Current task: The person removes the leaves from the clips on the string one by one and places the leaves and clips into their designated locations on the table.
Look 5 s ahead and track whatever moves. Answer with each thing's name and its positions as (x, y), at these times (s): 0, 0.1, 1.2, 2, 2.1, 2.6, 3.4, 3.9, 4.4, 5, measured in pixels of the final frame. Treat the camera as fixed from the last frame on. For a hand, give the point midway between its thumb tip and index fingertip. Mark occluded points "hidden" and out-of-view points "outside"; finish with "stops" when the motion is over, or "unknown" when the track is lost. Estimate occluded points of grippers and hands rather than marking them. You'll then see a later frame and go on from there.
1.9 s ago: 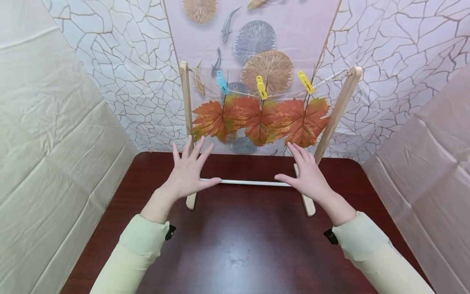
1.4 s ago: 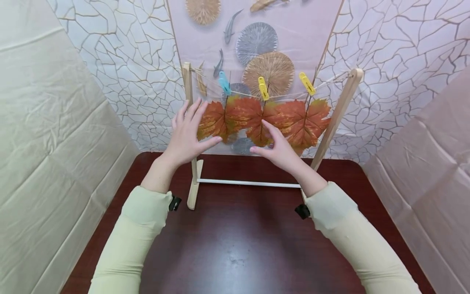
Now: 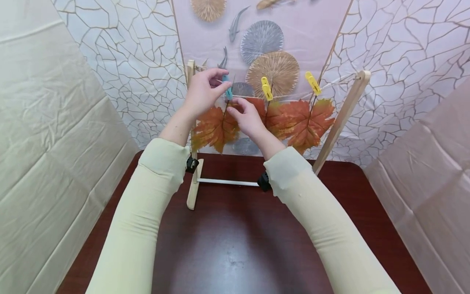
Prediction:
blue clothespin: (228, 89) (228, 91) (226, 92) (219, 84) (215, 84) (204, 98) (189, 126) (184, 147) (179, 171) (179, 199)
orange maple leaf: (217, 127) (219, 130) (219, 135) (223, 142) (225, 145) (233, 156) (261, 176) (291, 192) (314, 206) (326, 224)
left hand: (235, 79) (234, 79) (229, 80) (216, 75) (212, 78) (203, 92) (188, 121) (184, 144) (181, 168) (181, 196)
right hand: (232, 105) (232, 106) (232, 106) (236, 114) (238, 116) (246, 122) (277, 143) (309, 163) (333, 178) (341, 196)

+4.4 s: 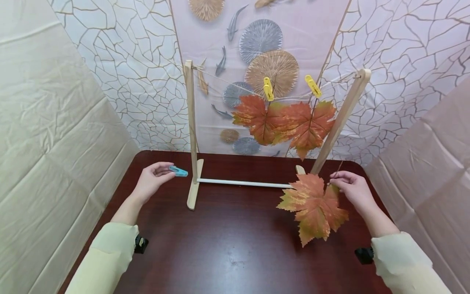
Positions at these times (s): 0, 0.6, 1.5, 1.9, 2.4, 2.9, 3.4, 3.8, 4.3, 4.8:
blue clothespin: (178, 171) (178, 200) (180, 212) stops
orange maple leaf: (314, 207) (325, 224) (326, 234) (324, 238) stops
left hand: (180, 168) (181, 196) (180, 213) (179, 210) (179, 188) (187, 159) (206, 132) (224, 113) (248, 90) (265, 80)
right hand: (333, 178) (342, 195) (346, 210) (346, 207) (345, 188) (339, 164) (325, 143) (315, 129) (296, 114) (281, 103)

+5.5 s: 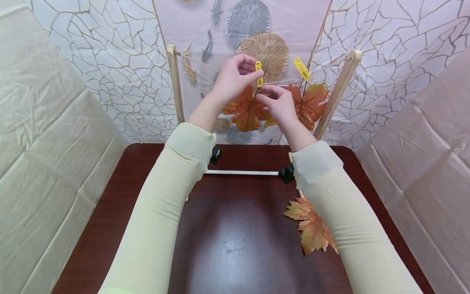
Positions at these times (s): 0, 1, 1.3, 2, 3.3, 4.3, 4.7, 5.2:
yellow clothespin: (259, 73) (251, 72) (245, 69) (230, 86) (205, 133) (184, 158) (174, 170) (169, 184)
orange maple leaf: (248, 109) (248, 119) (247, 121) (245, 141) (269, 162) (294, 179) (306, 192) (315, 206)
left hand: (264, 70) (251, 66) (244, 65) (230, 84) (207, 132) (185, 158) (176, 170) (170, 184)
right hand: (262, 93) (261, 98) (260, 100) (256, 117) (285, 136) (309, 154) (321, 166) (329, 179)

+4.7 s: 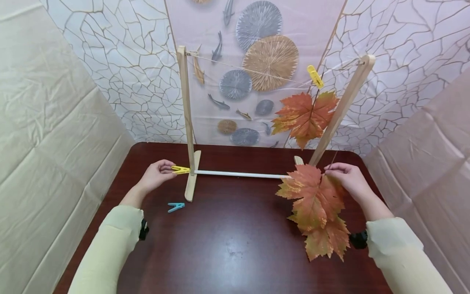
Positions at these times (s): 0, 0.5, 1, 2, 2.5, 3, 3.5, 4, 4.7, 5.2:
yellow clothespin: (181, 170) (175, 183) (174, 191) (173, 195) stops
orange maple leaf: (314, 197) (322, 211) (324, 222) (323, 227) stops
left hand: (182, 170) (176, 184) (175, 193) (172, 181) (177, 170) (188, 160) (209, 148) (223, 134) (254, 106) (278, 87)
right hand: (328, 170) (336, 184) (339, 197) (349, 189) (352, 175) (355, 162) (356, 148) (350, 135) (334, 119) (329, 101)

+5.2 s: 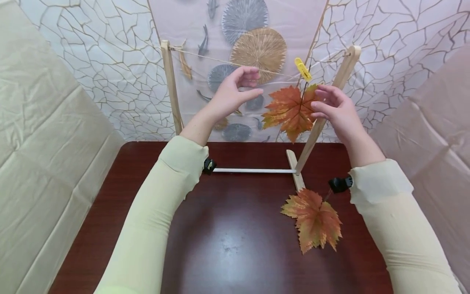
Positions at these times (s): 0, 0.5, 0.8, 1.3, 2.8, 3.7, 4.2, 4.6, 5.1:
yellow clothespin: (303, 69) (303, 69) (303, 69) (308, 72) (283, 50) (242, 74) (226, 95) (209, 114) (189, 132)
orange maple leaf: (295, 110) (295, 110) (287, 112) (287, 122) (293, 133) (293, 144) (297, 152) (305, 157) (313, 165)
left hand: (266, 81) (287, 64) (297, 63) (312, 63) (282, 46) (243, 72) (225, 94) (211, 111) (190, 132)
right hand: (317, 95) (307, 88) (305, 91) (307, 92) (306, 102) (304, 115) (308, 123) (319, 128) (326, 138)

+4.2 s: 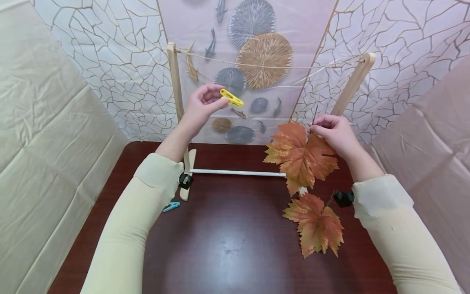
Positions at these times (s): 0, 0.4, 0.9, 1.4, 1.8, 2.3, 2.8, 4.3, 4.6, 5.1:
yellow clothespin: (232, 98) (215, 116) (195, 134) (176, 151) (164, 166) (151, 178) (152, 187) (152, 197) stops
orange maple leaf: (302, 156) (309, 161) (317, 169) (323, 177) (327, 183) (330, 191) (331, 196) (329, 208) (329, 210) (324, 218)
left hand: (231, 96) (217, 113) (195, 133) (177, 152) (165, 166) (154, 179) (155, 188) (153, 200) (154, 188) (164, 175)
right hand: (313, 127) (324, 133) (330, 142) (337, 151) (341, 156) (344, 164) (346, 168) (343, 180) (343, 182) (340, 190)

